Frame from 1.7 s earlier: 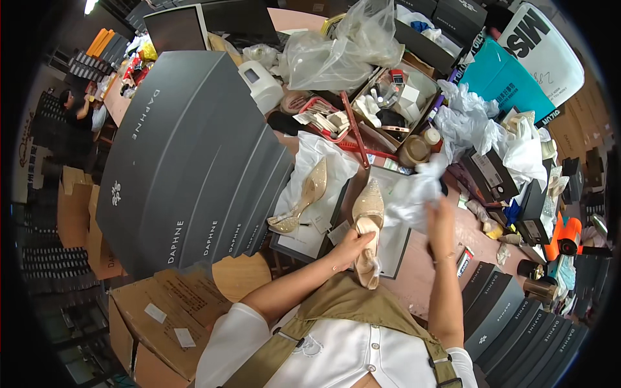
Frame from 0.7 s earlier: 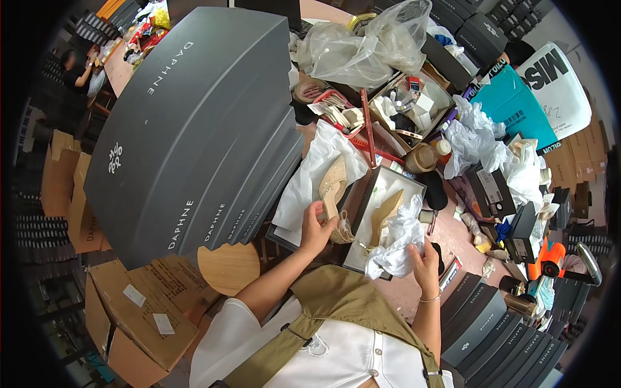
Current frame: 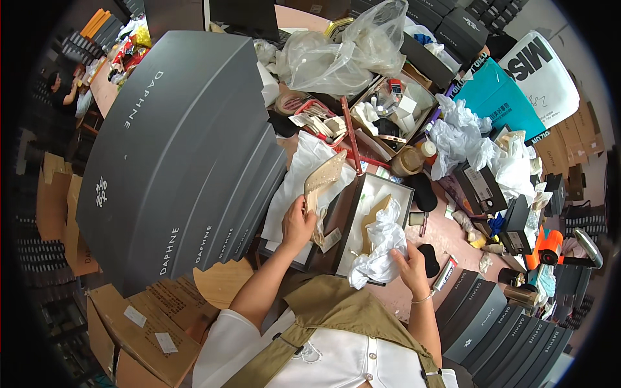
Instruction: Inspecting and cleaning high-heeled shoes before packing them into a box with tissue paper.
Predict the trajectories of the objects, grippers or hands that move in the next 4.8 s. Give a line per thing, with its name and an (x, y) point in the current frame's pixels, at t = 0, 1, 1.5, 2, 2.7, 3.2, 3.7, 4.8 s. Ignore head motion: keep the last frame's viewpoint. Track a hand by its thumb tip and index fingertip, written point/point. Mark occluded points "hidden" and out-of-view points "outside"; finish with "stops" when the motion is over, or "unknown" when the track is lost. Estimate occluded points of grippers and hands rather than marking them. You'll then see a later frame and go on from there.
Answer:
white tissue paper sheet: (380, 244) (388, 249) (390, 265) (358, 269) (376, 285) (365, 279) (392, 249) (378, 254)
white tissue paper sheet: (373, 264) (396, 282) (417, 288) (469, 252) stops
left hand: (312, 212)/(304, 195) (361, 241)/(371, 241) (356, 233)/(361, 239) (340, 235)/(354, 237) (342, 273)/(353, 259) (320, 273)/(330, 260) (305, 207)/(309, 200) (328, 223)/(337, 216)
right hand: (392, 252)/(396, 241) (407, 274)/(405, 268) (443, 286)/(437, 286) (447, 258)/(460, 239) (415, 281)/(416, 273) (394, 281)/(396, 275) (420, 284)/(425, 281) (408, 283)/(414, 269)

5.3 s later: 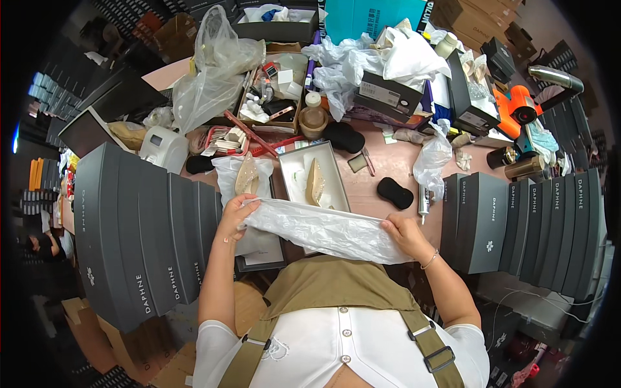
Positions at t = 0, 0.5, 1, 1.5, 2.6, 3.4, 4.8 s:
beige sparkly high-heeled shoe: (314, 187) (314, 187) (314, 187) (314, 187) (320, 273) (327, 259) (327, 255)
white tissue paper sheet: (325, 231) (326, 227) (308, 201) (312, 202) (318, 193) (330, 219) (309, 225)
left hand: (259, 203)/(260, 199) (262, 188)/(263, 188) (276, 201)/(281, 184) (300, 193)/(293, 179) (293, 222)/(324, 225) (331, 254)/(337, 232) (310, 252)/(315, 242)
right hand: (384, 223)/(390, 228) (381, 228)/(383, 221) (322, 222)/(326, 213) (340, 219)/(343, 218) (324, 235)/(305, 213) (370, 234)/(362, 220) (379, 225)/(362, 216)

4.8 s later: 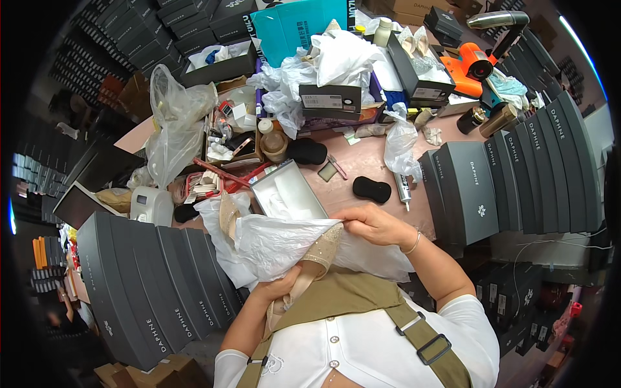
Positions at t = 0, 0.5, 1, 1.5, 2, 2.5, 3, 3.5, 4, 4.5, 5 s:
beige sparkly high-heeled shoe: (312, 266) (308, 278) (294, 288) (296, 277) (295, 274) (324, 264) (309, 243) (305, 248) (307, 244) (317, 247) (363, 226)
white tissue paper sheet: (286, 242) (294, 246) (315, 248) (318, 255) (322, 243) (283, 218) (293, 214) (289, 219) (290, 213) (302, 210) (348, 195)
left hand: (298, 267)/(300, 257) (306, 261)/(307, 238) (296, 261)/(303, 236) (307, 259)/(306, 234) (300, 253)/(297, 228) (302, 221)/(303, 213) (302, 224)/(293, 201) (295, 228)/(279, 200) (298, 228)/(285, 206) (310, 226)/(294, 201) (341, 224)/(324, 201)
right hand: (349, 225)/(332, 221) (316, 251)/(300, 241) (322, 271)/(326, 268) (340, 235)/(336, 214) (348, 228)/(353, 227) (293, 227)/(294, 223) (314, 256)/(306, 241) (311, 248)/(305, 235) (310, 224)/(302, 200) (325, 227)/(318, 199) (353, 218)/(353, 192)

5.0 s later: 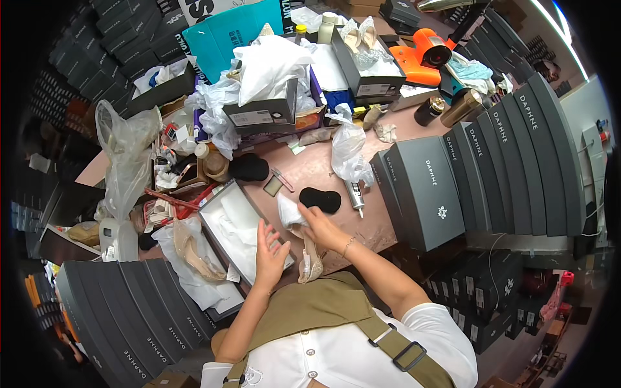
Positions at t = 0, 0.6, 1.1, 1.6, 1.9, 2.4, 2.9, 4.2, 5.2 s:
beige sparkly high-heeled shoe: (308, 244) (279, 221) stops
white tissue paper sheet: (348, 147) (300, 192) (268, 260) (262, 224) (251, 254) (255, 263) (259, 259) (250, 274) (270, 228)
left hand: (288, 243)/(268, 221) (281, 216)/(282, 204) (243, 268)/(243, 254) (241, 255)/(246, 247) (235, 266)/(240, 260) (210, 275)/(208, 269) (197, 274)/(194, 270) (204, 276)/(202, 273) (205, 254)/(199, 252)
right hand: (301, 233)/(298, 207) (308, 240)/(300, 221) (310, 255)/(304, 240) (257, 295)/(250, 285) (261, 253)/(250, 232) (300, 246)/(301, 232) (327, 219)/(329, 216) (259, 260)/(256, 251) (279, 231)/(278, 225)

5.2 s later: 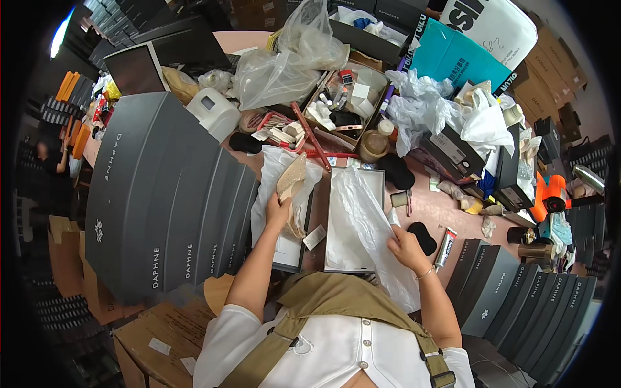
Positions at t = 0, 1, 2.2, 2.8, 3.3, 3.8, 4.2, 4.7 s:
beige sparkly high-heeled shoe: (290, 189) (358, 282) (344, 283) (346, 280) (344, 280) (341, 276) (341, 280) (332, 281)
white tissue paper sheet: (374, 228) (359, 235) (365, 237) (362, 231) (333, 236) (325, 246) (328, 242) (322, 251)
left hand: (291, 198)/(284, 191) (353, 274)/(362, 256) (334, 248)/(353, 246) (339, 241)/(350, 236) (343, 273)/(350, 247) (340, 268)/(347, 264) (335, 273)/(338, 266) (324, 273)/(335, 255)
right hand: (391, 241)/(392, 235) (394, 276)/(390, 263) (378, 283)/(373, 267) (383, 277)/(377, 260) (388, 259)/(383, 256) (395, 256)/(391, 251) (396, 256)/(393, 251) (394, 268)/(390, 262)

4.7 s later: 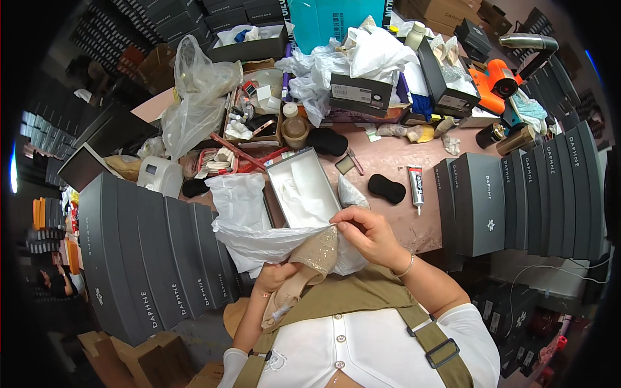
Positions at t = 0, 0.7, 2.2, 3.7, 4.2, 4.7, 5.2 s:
beige sparkly high-heeled shoe: (306, 267) (303, 260) (324, 264) (293, 176) (322, 208) (317, 209) (331, 208)
white tissue paper sheet: (277, 242) (275, 225) (278, 244) (270, 154) (286, 183) (286, 187) (277, 197)
left hand: (297, 263)/(300, 242) (289, 264)/(293, 241) (294, 280)/(296, 256) (296, 189)/(293, 178) (290, 206)/(301, 195) (273, 208)/(290, 197) (255, 215)/(264, 202)
right hand: (342, 225)/(335, 222) (350, 214)/(343, 212) (354, 219)/(347, 215) (312, 231)/(311, 179) (338, 260)/(323, 216) (337, 257)/(322, 221) (349, 259)/(335, 218)

